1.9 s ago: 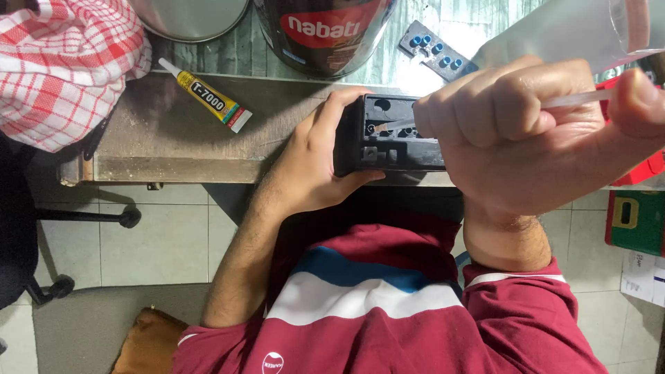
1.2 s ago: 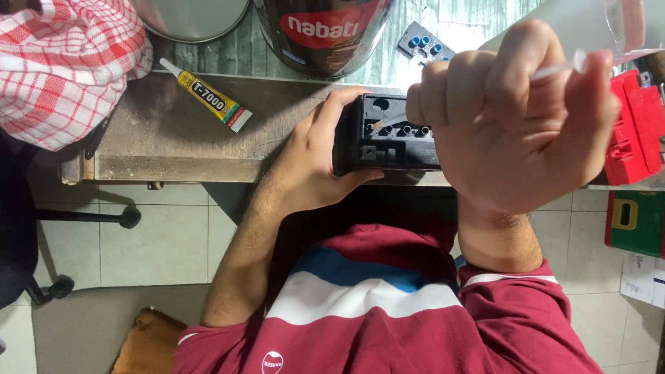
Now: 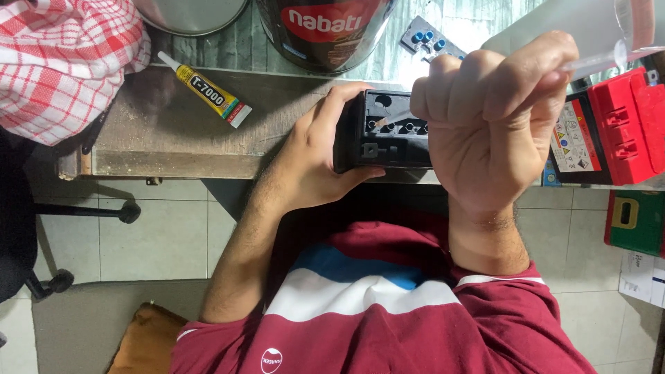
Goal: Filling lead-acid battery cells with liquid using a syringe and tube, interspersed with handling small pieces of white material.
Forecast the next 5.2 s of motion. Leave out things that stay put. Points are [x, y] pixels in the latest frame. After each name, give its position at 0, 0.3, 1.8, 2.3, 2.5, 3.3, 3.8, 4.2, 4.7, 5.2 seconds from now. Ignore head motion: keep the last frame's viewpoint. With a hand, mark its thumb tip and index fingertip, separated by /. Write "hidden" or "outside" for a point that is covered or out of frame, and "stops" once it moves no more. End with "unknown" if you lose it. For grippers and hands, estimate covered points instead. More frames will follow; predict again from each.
thin clear plastic syringe: [405, 114] [434, 112] [412, 119] [528, 128] [545, 135] [511, 130] [518, 127] [534, 125] [516, 124] [505, 125]
right hand: [541, 80]/[502, 99] [562, 76]/[566, 103] [609, 78]/[541, 127] outside/[659, 165] outside outside/[647, 145] outside/[649, 143] outside outside outside/[656, 121]

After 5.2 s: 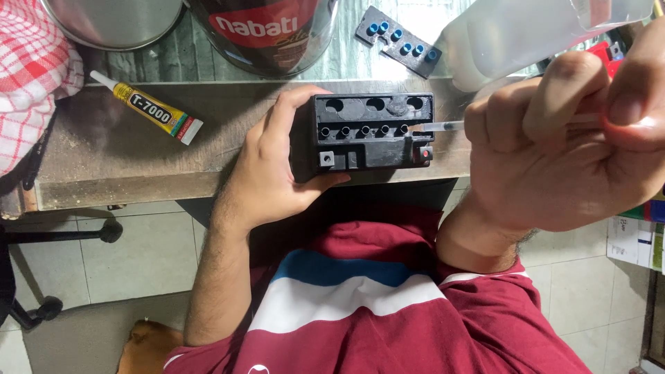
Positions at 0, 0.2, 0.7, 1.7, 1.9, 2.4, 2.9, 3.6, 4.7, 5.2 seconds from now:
thin clear plastic syringe: [457, 126] [457, 125] [423, 125] [402, 127] [402, 127] [414, 126] [384, 129] [473, 122] [460, 125] hidden
left hand: [350, 174]/[325, 94] [350, 174]/[325, 94] [348, 174]/[323, 91] [349, 173]/[322, 93] [350, 173]/[323, 91] [351, 174]/[322, 91] [352, 173]/[320, 92] [350, 175]/[322, 93] [351, 173]/[323, 94] [415, 181]/[378, 50]
right hand: [629, 116]/[609, 113] [629, 105]/[607, 121] [596, 92]/[496, 150] [560, 99]/[509, 117] [554, 99]/[510, 113] [585, 104]/[539, 114] [535, 103]/[495, 108] [660, 118]/[612, 100] [623, 114]/[605, 89] unknown

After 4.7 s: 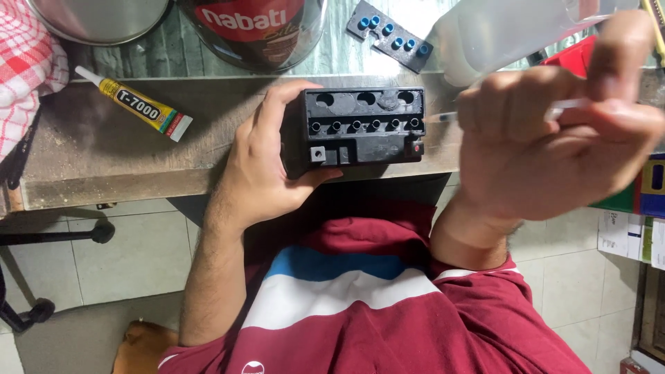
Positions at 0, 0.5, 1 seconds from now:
left hand: [344, 168]/[314, 89] [407, 174]/[367, 41] outside

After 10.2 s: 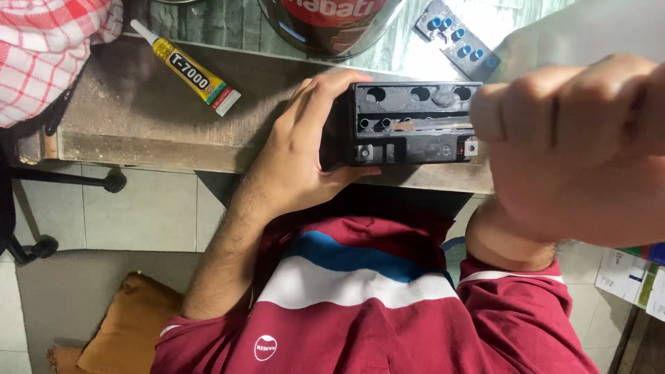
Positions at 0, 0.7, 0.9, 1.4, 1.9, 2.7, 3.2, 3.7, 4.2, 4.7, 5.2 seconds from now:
thin clear plastic syringe: [457, 125] [438, 120] [422, 120] [406, 122] [410, 123] [552, 127] [530, 123] [536, 122] [522, 126] [513, 124] [500, 129]
right hand: [656, 147]/[631, 150] [638, 160]/[601, 146] [647, 160]/[584, 144] [630, 163]/[572, 149] [664, 154]/[569, 146] outside outside outside outside outside/[664, 166] outside/[658, 174]

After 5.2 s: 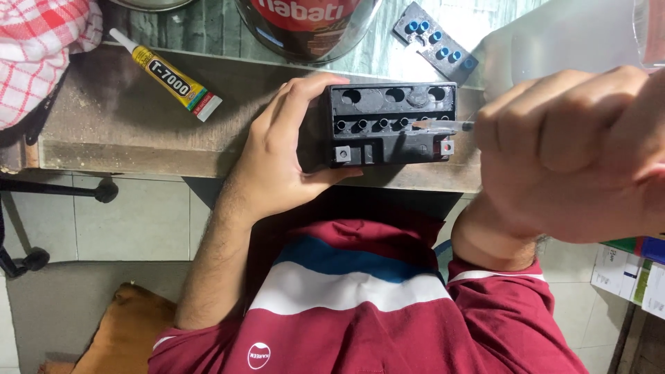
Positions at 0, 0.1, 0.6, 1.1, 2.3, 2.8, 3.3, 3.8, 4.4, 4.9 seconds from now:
thin clear plastic syringe: [463, 126] [454, 124] [448, 123] [413, 131] [433, 125] [428, 127] [471, 124] [440, 120] [429, 119] [588, 133]
left hand: [367, 165]/[340, 82] [367, 165]/[340, 82] [367, 165]/[342, 83] [366, 168]/[341, 83] [367, 167]/[341, 83] [366, 168]/[340, 83] [366, 165]/[340, 82] [367, 166]/[340, 82] [366, 165]/[342, 81] [369, 169]/[360, 80]
right hand: outside/[614, 165] [658, 138]/[600, 158] [653, 117]/[605, 152] [633, 153]/[574, 159] [624, 120]/[595, 142] [609, 105]/[586, 145] [644, 133]/[612, 142] [578, 96]/[599, 128] [557, 103]/[603, 75] outside

